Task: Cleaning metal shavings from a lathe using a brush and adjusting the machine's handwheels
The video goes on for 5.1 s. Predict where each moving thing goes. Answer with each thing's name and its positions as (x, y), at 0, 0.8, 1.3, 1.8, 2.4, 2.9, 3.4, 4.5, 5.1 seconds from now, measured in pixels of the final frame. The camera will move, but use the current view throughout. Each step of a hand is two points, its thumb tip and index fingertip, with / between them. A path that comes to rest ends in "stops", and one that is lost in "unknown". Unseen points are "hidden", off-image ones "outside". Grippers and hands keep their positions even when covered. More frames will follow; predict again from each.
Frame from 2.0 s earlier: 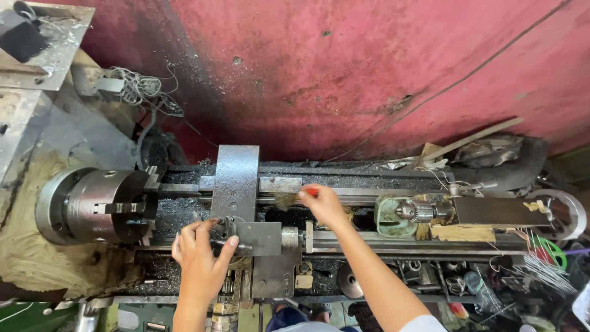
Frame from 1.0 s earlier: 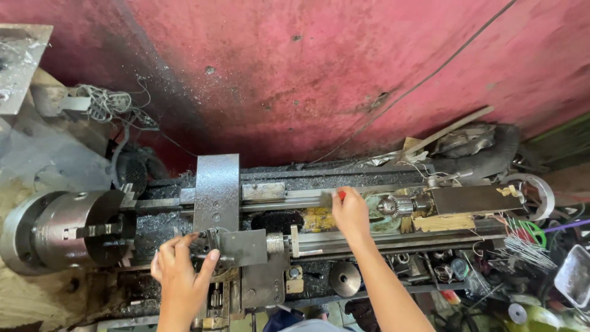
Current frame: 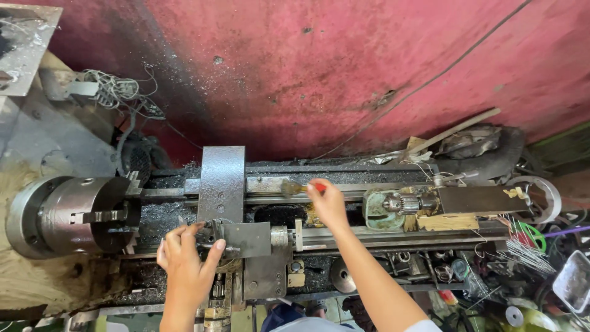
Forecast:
small paintbrush with red handle: (304, 188) (289, 174) (318, 177) (315, 181) (331, 181) (320, 183) (354, 179) (356, 216) (338, 224)
right hand: (309, 186)/(308, 183) (293, 167)/(293, 168) (322, 174)/(322, 174) (321, 178)/(321, 176) (336, 179)/(336, 178) (325, 179)/(326, 178) (353, 177)/(356, 179) (356, 221)/(358, 216) (339, 226)/(341, 220)

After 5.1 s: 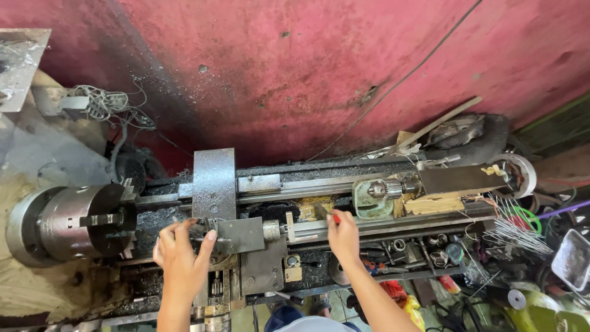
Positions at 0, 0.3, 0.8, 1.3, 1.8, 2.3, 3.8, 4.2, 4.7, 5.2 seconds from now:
small paintbrush with red handle: (328, 215) (320, 209) (324, 209) (310, 212) (325, 215) (322, 206) (294, 185) (229, 190) (216, 187) (230, 186)
right hand: (329, 217)/(331, 211) (322, 207)/(323, 205) (325, 212)/(326, 205) (318, 224)/(307, 213) (326, 227)/(323, 218) (321, 206)/(321, 205) (301, 182)/(300, 182) (230, 183)/(232, 186) (214, 178)/(217, 180) (230, 179)/(233, 182)

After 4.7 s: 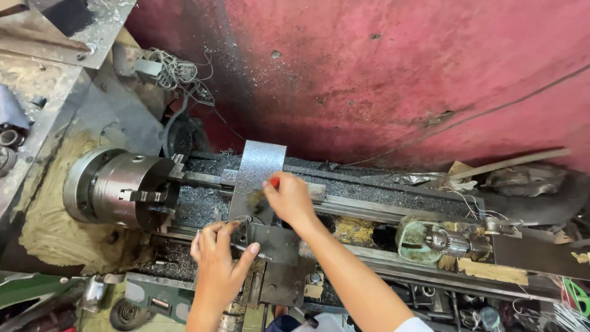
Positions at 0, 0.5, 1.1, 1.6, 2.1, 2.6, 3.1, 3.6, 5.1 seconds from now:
small paintbrush with red handle: (264, 191) (279, 195) (286, 204) (290, 210) (303, 214) (297, 242) (288, 231) (290, 246) (316, 242)
right hand: (265, 182)/(266, 183) (281, 188)/(282, 190) (291, 194)/(292, 196) (301, 193)/(300, 200) (310, 205)/(311, 207) (304, 234)/(303, 234) (295, 229)/(295, 227) (295, 241)/(296, 241) (323, 237)/(326, 233)

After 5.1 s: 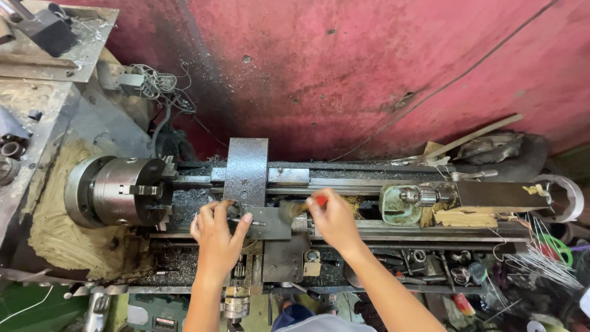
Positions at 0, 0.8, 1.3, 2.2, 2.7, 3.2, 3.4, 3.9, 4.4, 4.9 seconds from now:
small paintbrush with red handle: (303, 207) (274, 199) (284, 212) (301, 214) (305, 217) (312, 199) (308, 203) (297, 216) (300, 200) (292, 207)
right hand: (309, 200)/(311, 198) (280, 193)/(281, 193) (288, 204)/(289, 203) (307, 208)/(308, 206) (312, 210)/(312, 209) (318, 199)/(319, 195) (316, 200)/(316, 199) (305, 209)/(304, 208) (307, 196)/(308, 196) (299, 201)/(301, 199)

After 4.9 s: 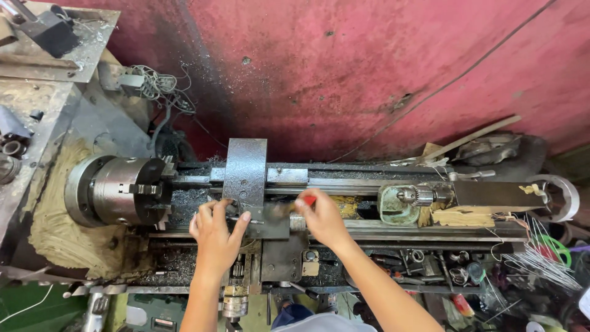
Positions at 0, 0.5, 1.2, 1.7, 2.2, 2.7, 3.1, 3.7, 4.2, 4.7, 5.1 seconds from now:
small paintbrush with red handle: (290, 207) (278, 218) (278, 198) (277, 210) (273, 208) (273, 204) (291, 224) (307, 223) (313, 252) (316, 257) (302, 215)
right hand: (297, 201)/(299, 199) (283, 212)/(284, 211) (284, 196)/(285, 194) (284, 209)/(283, 205) (280, 205)/(278, 205) (281, 203)/(279, 199) (296, 218)/(296, 217) (313, 219)/(315, 215) (322, 263)/(319, 253) (324, 261)/(321, 258) (309, 223)/(307, 217)

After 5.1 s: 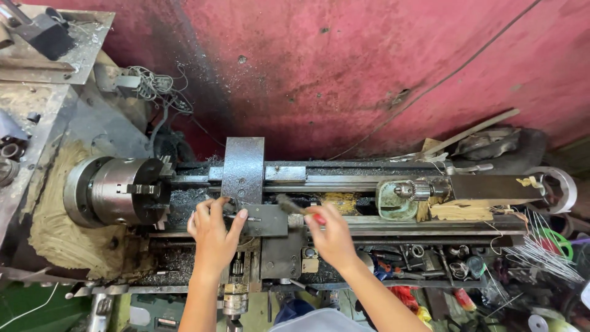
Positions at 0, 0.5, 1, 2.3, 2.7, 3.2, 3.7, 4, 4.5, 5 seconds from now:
small paintbrush with red handle: (300, 210) (282, 241) (289, 234) (305, 238) (299, 248) (309, 249) (304, 242) (309, 243) (313, 243) (314, 244)
right hand: (307, 218)/(305, 213) (288, 254)/(287, 244) (293, 253)/(291, 245) (315, 266)/(313, 252) (307, 272)/(305, 258) (315, 270)/(311, 256) (308, 267)/(307, 254) (312, 255)/(311, 244) (319, 263)/(314, 250) (321, 263)/(317, 251)

